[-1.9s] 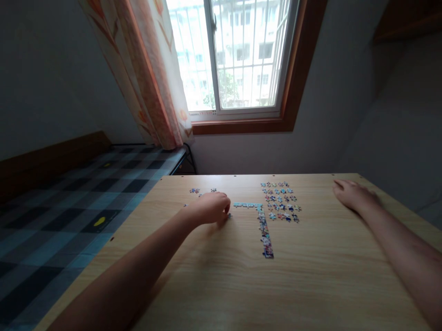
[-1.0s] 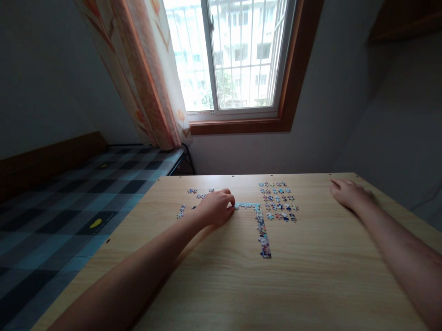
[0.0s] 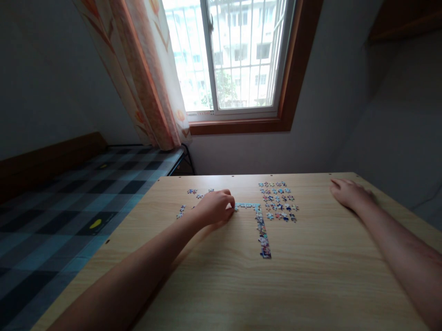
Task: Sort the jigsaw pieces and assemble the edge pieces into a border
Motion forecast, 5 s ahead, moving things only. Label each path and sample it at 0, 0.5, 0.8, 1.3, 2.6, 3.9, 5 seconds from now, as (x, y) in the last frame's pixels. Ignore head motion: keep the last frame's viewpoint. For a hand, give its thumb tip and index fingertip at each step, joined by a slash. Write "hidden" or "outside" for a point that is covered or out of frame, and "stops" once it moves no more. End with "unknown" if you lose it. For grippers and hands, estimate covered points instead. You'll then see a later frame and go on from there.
left hand: (232, 209)/(234, 211) (231, 205)/(233, 208) (233, 205)/(235, 209) (232, 205)/(234, 208) (232, 203)/(234, 207) (230, 201)/(236, 199) (233, 209)/(236, 207)
right hand: (332, 182)/(332, 179) (332, 182)/(332, 179) (331, 182)/(332, 179) (332, 181)/(332, 179) (332, 182)/(332, 179) (328, 185)/(329, 181) (332, 199)/(335, 192)

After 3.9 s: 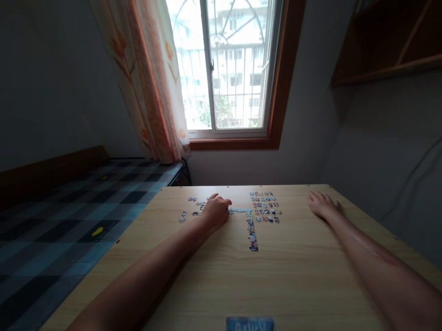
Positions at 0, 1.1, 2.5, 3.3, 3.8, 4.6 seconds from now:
left hand: (226, 207)/(231, 207) (229, 214)/(231, 213) (221, 215)/(226, 212) (215, 204)/(211, 212) (167, 174)/(152, 185) (176, 201)/(173, 208)
right hand: (309, 196)/(310, 192) (311, 206)/(315, 201) (303, 210)/(302, 205) (304, 208)/(304, 203) (303, 205)/(305, 210) (301, 210)/(300, 214)

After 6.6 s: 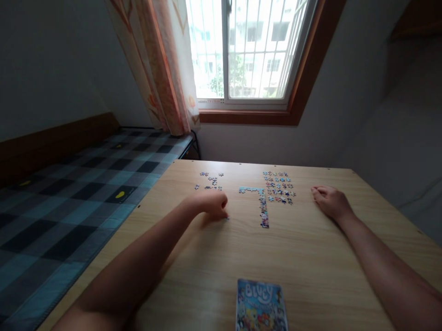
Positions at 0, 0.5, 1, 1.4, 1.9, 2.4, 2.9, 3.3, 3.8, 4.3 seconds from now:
blue patterned edge jigsaw piece: (227, 217) (245, 208) (240, 205) (239, 206) (239, 204) (237, 205) (237, 204) (238, 200) (239, 190) (240, 193)
left hand: (226, 218)/(218, 213) (242, 207)/(246, 210) (235, 205)/(241, 208) (234, 207)/(240, 207) (236, 207)/(239, 207) (232, 207)/(238, 206) (234, 207)/(237, 205) (237, 202)/(240, 199) (239, 193)/(241, 190) (240, 196)/(240, 192)

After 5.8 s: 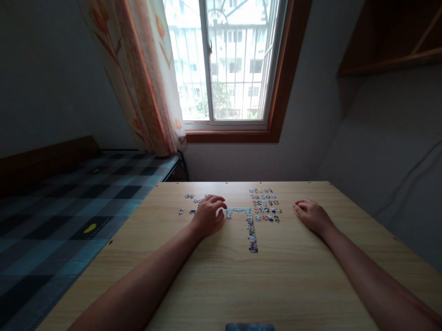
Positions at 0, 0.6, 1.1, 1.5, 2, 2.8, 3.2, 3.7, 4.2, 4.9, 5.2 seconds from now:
dark multicolored edge jigsaw piece: hidden hidden hidden (196, 235) (196, 235) (196, 235) (196, 235) (196, 235) (196, 235) (195, 237) (195, 246)
left hand: (220, 211)/(227, 211) (225, 213)/(233, 215) (223, 212)/(234, 204) (187, 189)/(186, 176) (162, 192)/(162, 184) (208, 213)/(206, 216) (207, 216)/(207, 217) (207, 216)/(209, 217) (188, 218)/(195, 215) (192, 221)/(195, 219) (192, 225)/(193, 224)

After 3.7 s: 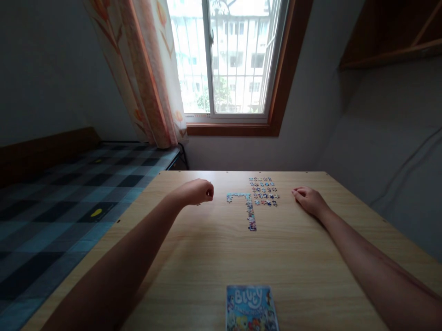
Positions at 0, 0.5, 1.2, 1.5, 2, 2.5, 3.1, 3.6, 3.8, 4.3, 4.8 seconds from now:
dark multicolored edge jigsaw piece: (200, 198) (200, 198) (198, 202) (199, 207) (208, 212) (231, 211) (230, 208) (232, 208) (231, 207) stops
left hand: (208, 199)/(209, 201) (190, 201)/(196, 200) (194, 204)/(196, 203) (194, 208)/(195, 207) (200, 215)/(201, 211) (227, 215)/(227, 208) (227, 214)/(226, 208) (225, 208)/(229, 204) stops

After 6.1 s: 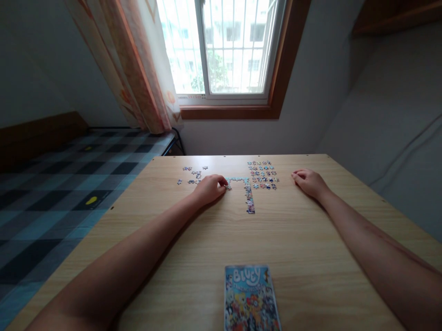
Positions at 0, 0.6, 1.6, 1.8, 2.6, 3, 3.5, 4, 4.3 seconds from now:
right hand: (292, 174)/(295, 184) (292, 175)/(295, 184) (292, 175)/(293, 183) (292, 174)/(294, 184) (276, 172)/(275, 175) (234, 183)/(226, 186) (233, 192)/(224, 194) stops

